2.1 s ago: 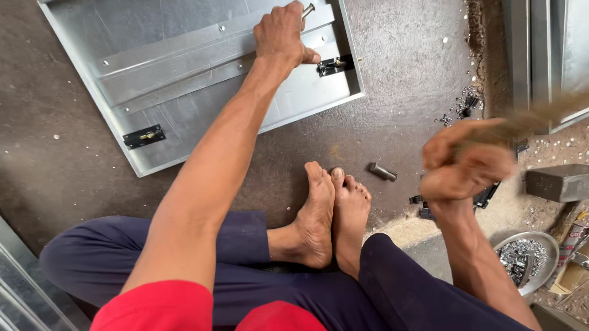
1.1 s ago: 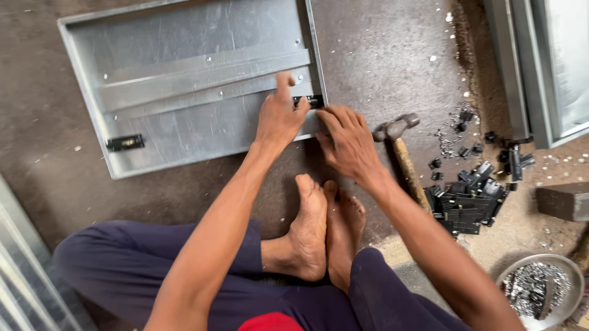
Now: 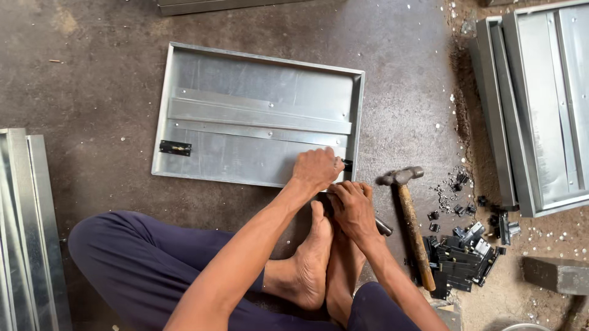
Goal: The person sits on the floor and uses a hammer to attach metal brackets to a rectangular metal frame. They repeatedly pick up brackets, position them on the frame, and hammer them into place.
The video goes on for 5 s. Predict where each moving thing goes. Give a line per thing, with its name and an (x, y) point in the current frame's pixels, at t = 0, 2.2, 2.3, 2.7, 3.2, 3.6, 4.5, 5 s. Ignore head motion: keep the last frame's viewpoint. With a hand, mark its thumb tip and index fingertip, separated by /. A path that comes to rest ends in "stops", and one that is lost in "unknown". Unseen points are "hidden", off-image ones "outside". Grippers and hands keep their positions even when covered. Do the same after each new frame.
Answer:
rectangular galvanized metal tray: (259, 118) outside outside hidden hidden hidden hidden hidden
rectangular galvanized metal tray: (557, 106) (557, 106) (557, 106) (583, 110) (263, 106) (253, 130) (227, 137) (227, 137)
black latch bracket with brass bolt: hidden hidden hidden hidden hidden hidden (430, 290) (369, 201)
left hand: (342, 160)/(325, 162) outside outside (364, 130)/(365, 117) (230, 170)/(236, 184) (324, 192)/(310, 187) (447, 301)/(440, 291) (371, 211)/(371, 194)

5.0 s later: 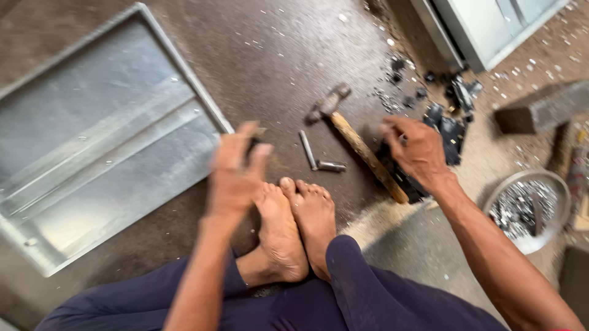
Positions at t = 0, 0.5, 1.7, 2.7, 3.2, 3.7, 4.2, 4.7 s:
rectangular galvanized metal tray: (99, 140) (99, 140) (80, 159) (83, 155) stops
ball-peen hammer with wooden handle: (362, 149) (362, 149) (362, 149) (341, 131) (262, 127) (299, 115) (358, 136) (327, 138)
thin steel punch: (307, 150) (307, 150) (307, 150) (307, 150) (307, 150) (307, 150) (274, 119) (221, 101)
black latch bracket with brass bolt: (253, 140) (167, 158) (155, 138) (172, 128) stops
left hand: (261, 150)/(253, 131) (191, 160)/(177, 142) (189, 143)/(181, 136) (212, 129)/(194, 126) (204, 126)/(199, 128) (207, 130)/(192, 122) (253, 125)/(257, 121) (216, 107)/(213, 94)
right hand: (379, 125)/(381, 120) (361, 94)/(362, 95) (205, 139)/(213, 130) (336, 160)/(344, 157) (270, 156)/(285, 166) (300, 153)/(307, 166) (357, 167)/(361, 187) (338, 164)/(347, 184)

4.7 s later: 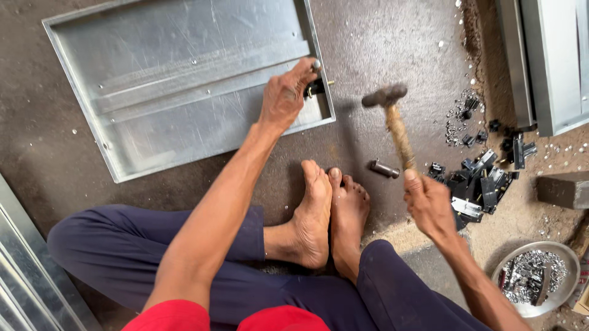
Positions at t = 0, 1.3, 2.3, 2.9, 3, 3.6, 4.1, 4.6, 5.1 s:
rectangular galvanized metal tray: (193, 75) (193, 75) (193, 75) (193, 75) (193, 75) (193, 75) (167, 72) (182, 69) (191, 78)
ball-peen hammer with wooden handle: (400, 143) (433, 163) (358, 122) (392, 166) (404, 173) (410, 189) (410, 189) (410, 189) (383, 175)
thin steel punch: (314, 70) (393, 140) (391, 127) stops
thick steel rivet setter: (385, 169) hidden (310, 77) (327, 74) (349, 107) (378, 118) stops
black latch bracket with brass bolt: (313, 87) (313, 87) (313, 87) (313, 87) (313, 87) (313, 87) (310, 45) (300, 49) (301, 57)
left hand: (315, 74)/(318, 60) (376, 151)/(380, 138) (309, 75)/(321, 62) (322, 82)/(330, 68) (321, 100)/(321, 81) (309, 144)/(284, 101) (285, 93)/(261, 95) (284, 107)/(268, 103) (289, 113)/(279, 106)
right hand: (414, 172)/(410, 194) (429, 191)/(428, 210) (378, 153)/(383, 171) (399, 191)/(406, 194) (405, 202)/(414, 203) (459, 136)/(461, 137) (344, 96)/(330, 82) (329, 125)/(321, 106) (381, 183)/(403, 161)

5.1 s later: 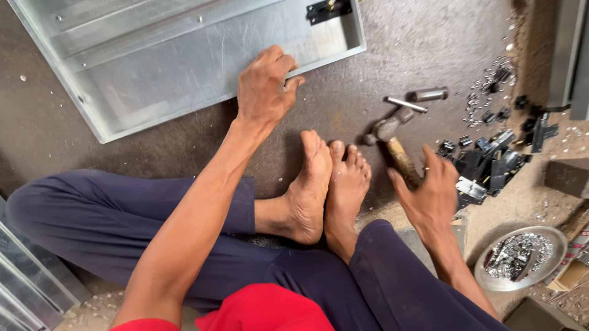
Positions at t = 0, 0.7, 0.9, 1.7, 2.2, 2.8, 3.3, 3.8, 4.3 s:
rectangular galvanized metal tray: (189, 23) (187, 28) (193, 26) (205, 35) (203, 30) (212, 15) outside outside (170, 23)
ball-peen hammer with wooden handle: (405, 165) (370, 95) (366, 91) (409, 94) (404, 100) (400, 106) (438, 55) (426, 59) (416, 62)
black latch bracket with brass bolt: (329, 10) (326, 16) (333, 11) (337, 28) (340, 25) (348, 21) (339, 10) outside outside
left hand: (303, 80)/(292, 71) (307, 82)/(300, 78) (309, 81)/(302, 76) (318, 12)/(301, 19) (316, 18)/(297, 5) (322, 7)/outside (306, 76)/(287, 60) unknown
right hand: (393, 171)/(421, 149) (379, 144)/(378, 149) (376, 136)/(378, 153) (390, 145)/(387, 159) (401, 143)/(393, 161) (395, 163)/(390, 173) (443, 106)/(453, 101) (392, 69)/(406, 47) (446, 145)/(462, 129)

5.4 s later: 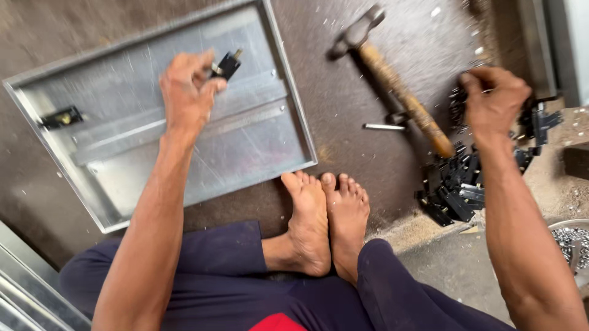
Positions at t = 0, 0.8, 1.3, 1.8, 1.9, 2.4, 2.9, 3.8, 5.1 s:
rectangular galvanized metal tray: (170, 115) (170, 115) (170, 115) (162, 100) (156, 97) stops
ball-peen hammer with wooden handle: (398, 89) (398, 89) (398, 89) (398, 89) (398, 89) (373, 70) (318, 54) (455, 77) (397, 84)
thin steel punch: (384, 127) (384, 127) (384, 127) (384, 127) (384, 127) (384, 127) (370, 91) (345, 25) (309, 13)
black latch bracket with brass bolt: (61, 118) (61, 118) (61, 118) (51, 109) (37, 103) stops
black latch bracket with brass bolt: (225, 66) (238, 33) (233, 28) (234, 23) (232, 21) (235, 31) (233, 35) (239, 14) (239, 14)
left hand: (227, 84)/(215, 50) (247, 52)/(240, 40) (247, 51)/(238, 40) (247, 42)/(238, 32) (248, 43)/(239, 36) (259, 50)/(242, 45) (248, 44)/(242, 49) (331, 44)/(334, 33) (300, 41)/(300, 20)
right hand: (467, 82)/(471, 76) (313, 31)/(311, 31) (272, 49)/(287, 44) (277, 50)/(286, 40) (302, 67)/(313, 44) (373, 111)/(378, 113) (330, 97)/(341, 114) (441, 125)/(431, 151) (398, 131)/(399, 158)

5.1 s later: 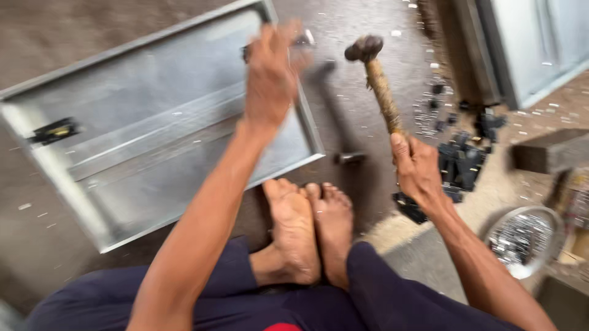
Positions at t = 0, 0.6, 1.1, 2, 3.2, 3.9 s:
rectangular galvanized metal tray: (175, 121) (175, 121) (175, 121) (175, 121) (193, 143) (206, 159)
ball-peen hammer with wooden handle: (384, 99) (391, 136) (371, 126) (321, 64) (393, 170) (393, 170)
thin steel punch: (302, 40) (368, 71) stops
thick steel rivet setter: (350, 158) (252, 36) (266, 23) (270, 27) (353, 96) (353, 96)
black latch bracket with brass bolt: (54, 131) (54, 131) (54, 131) (54, 131) (68, 162) (86, 183)
black latch bracket with brass bolt: (258, 52) (258, 52) (258, 52) (258, 52) (280, 69) (281, 88)
left hand: (306, 68)/(305, 50) (262, 45)/(259, 30) (266, 35)/(267, 14) (255, 31)/(263, 8) (262, 213)/(250, 202) (277, 205)/(265, 207)
right hand: (394, 140)/(394, 163) (401, 169)/(403, 189) (385, 158)/(386, 182) (345, 113)/(342, 107) (401, 125)/(398, 120) (371, 147)/(382, 135)

